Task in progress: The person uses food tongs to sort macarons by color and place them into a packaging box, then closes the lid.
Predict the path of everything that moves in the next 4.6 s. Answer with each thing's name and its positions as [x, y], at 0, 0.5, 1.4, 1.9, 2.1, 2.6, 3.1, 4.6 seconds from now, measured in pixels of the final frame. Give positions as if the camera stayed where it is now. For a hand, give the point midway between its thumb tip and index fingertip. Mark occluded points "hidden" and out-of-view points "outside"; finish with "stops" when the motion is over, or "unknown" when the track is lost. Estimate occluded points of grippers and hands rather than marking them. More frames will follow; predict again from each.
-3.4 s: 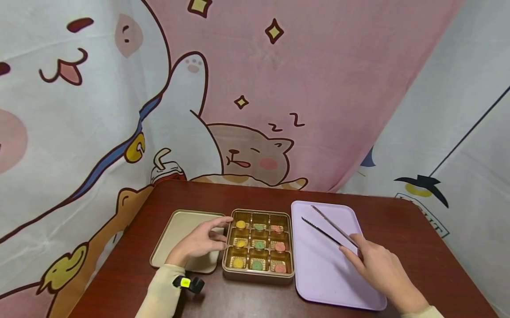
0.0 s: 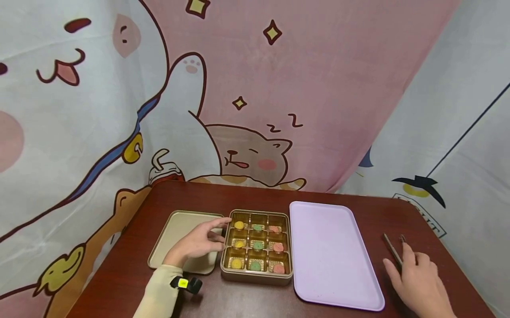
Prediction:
square gold tin lid: [186, 242] [186, 242] [186, 242] [186, 242] [187, 241] [185, 240] [183, 238] [224, 239]
left hand: [233, 233] [224, 233] [175, 232] [175, 234] [173, 232] [170, 229] [166, 227] [202, 221]
right hand: [403, 257] [339, 235] [258, 225] [248, 227] [249, 226] [251, 227] [249, 227] [263, 234]

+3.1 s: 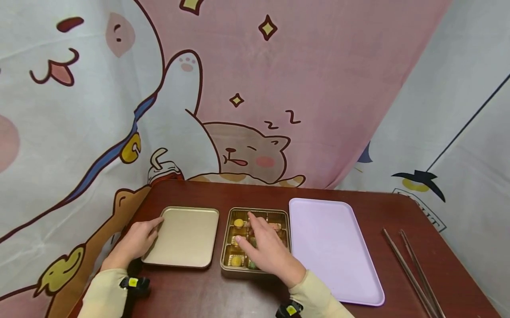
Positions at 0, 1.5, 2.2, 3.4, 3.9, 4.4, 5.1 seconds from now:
square gold tin lid: [182, 237] [223, 237] [262, 238] [260, 226] [258, 231] [258, 235] [258, 238]
left hand: [166, 226] [201, 219] [239, 222] [238, 212] [236, 211] [238, 215] [238, 219]
right hand: [248, 225] [262, 231] [299, 233] [295, 215] [292, 216] [291, 223] [289, 223]

